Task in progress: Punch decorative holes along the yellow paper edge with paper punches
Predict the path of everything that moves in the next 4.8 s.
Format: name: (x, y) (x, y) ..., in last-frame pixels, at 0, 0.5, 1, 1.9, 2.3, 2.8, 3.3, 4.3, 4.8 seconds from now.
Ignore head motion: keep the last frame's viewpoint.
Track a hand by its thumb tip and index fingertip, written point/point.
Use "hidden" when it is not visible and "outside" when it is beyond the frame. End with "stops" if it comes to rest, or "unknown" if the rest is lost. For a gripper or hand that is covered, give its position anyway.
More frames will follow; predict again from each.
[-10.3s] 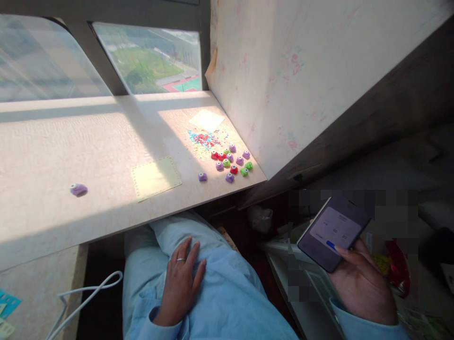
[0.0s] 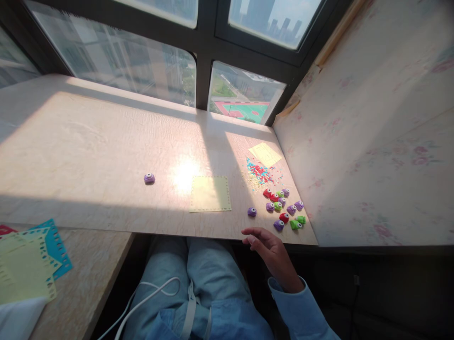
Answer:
purple paper punch: (252, 212) (252, 212) (245, 206) (235, 205) stops
right hand: (249, 236)/(243, 232) (253, 219)/(254, 208) (245, 211)/(243, 203) (238, 210)/(235, 204) stops

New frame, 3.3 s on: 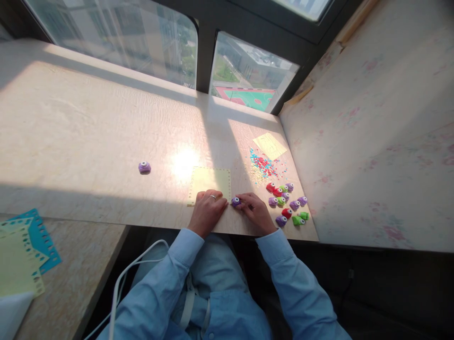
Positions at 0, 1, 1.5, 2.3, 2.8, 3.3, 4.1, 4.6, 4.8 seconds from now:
left hand: (226, 203)/(224, 205) (228, 206)/(225, 208) (230, 210)/(231, 207) (228, 213)/(234, 208) (227, 213)/(233, 207) (223, 205)/(225, 197) stops

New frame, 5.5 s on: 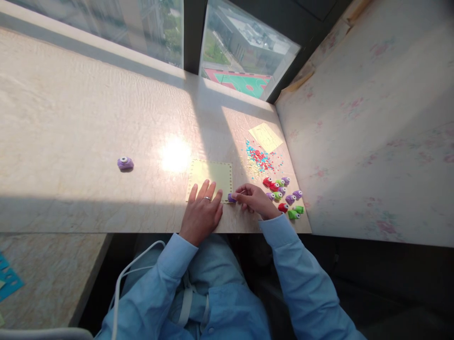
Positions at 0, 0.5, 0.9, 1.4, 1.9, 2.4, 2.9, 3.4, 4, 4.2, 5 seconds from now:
purple paper punch: (232, 197) (232, 198) (232, 197) (232, 197) (244, 195) (240, 194) (264, 193) (246, 216) (223, 229) (196, 223) (147, 207)
right hand: (230, 195)/(236, 195) (227, 197)/(236, 191) (229, 200)/(234, 193) (230, 195)/(232, 191) (244, 199)/(242, 190) (240, 195)/(238, 193) (263, 196)/(257, 193) (243, 222)/(245, 215) (234, 252)/(230, 243) (231, 278)/(224, 262) (203, 246)/(196, 241)

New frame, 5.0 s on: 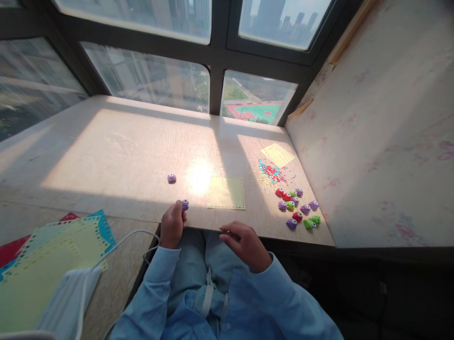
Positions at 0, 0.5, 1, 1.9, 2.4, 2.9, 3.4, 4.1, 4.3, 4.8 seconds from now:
purple paper punch: (184, 205) (186, 202) (187, 203) (188, 202) (187, 201) (207, 196) (212, 199) (206, 198) (201, 199) (221, 205)
yellow paper with punched edges: (226, 193) (226, 193) (226, 193) (226, 193) (226, 193) (226, 193) (228, 192) (224, 193) (228, 193) (244, 193)
left hand: (180, 201)/(184, 214) (182, 199)/(184, 212) (184, 200)/(185, 213) (184, 200)/(184, 212) (186, 199)/(185, 209) (210, 194)/(204, 199) (214, 196)/(209, 199) (206, 195)/(206, 202) (202, 196)/(200, 207) (220, 201)/(216, 210)
right hand: (221, 236)/(216, 232) (201, 207)/(199, 209) (203, 204)/(201, 207) (260, 203)/(262, 199) (266, 195)/(264, 195) (258, 202)/(254, 200) (253, 198)/(252, 197) (239, 198)/(241, 200) (245, 197)/(244, 199) (261, 200)/(261, 197)

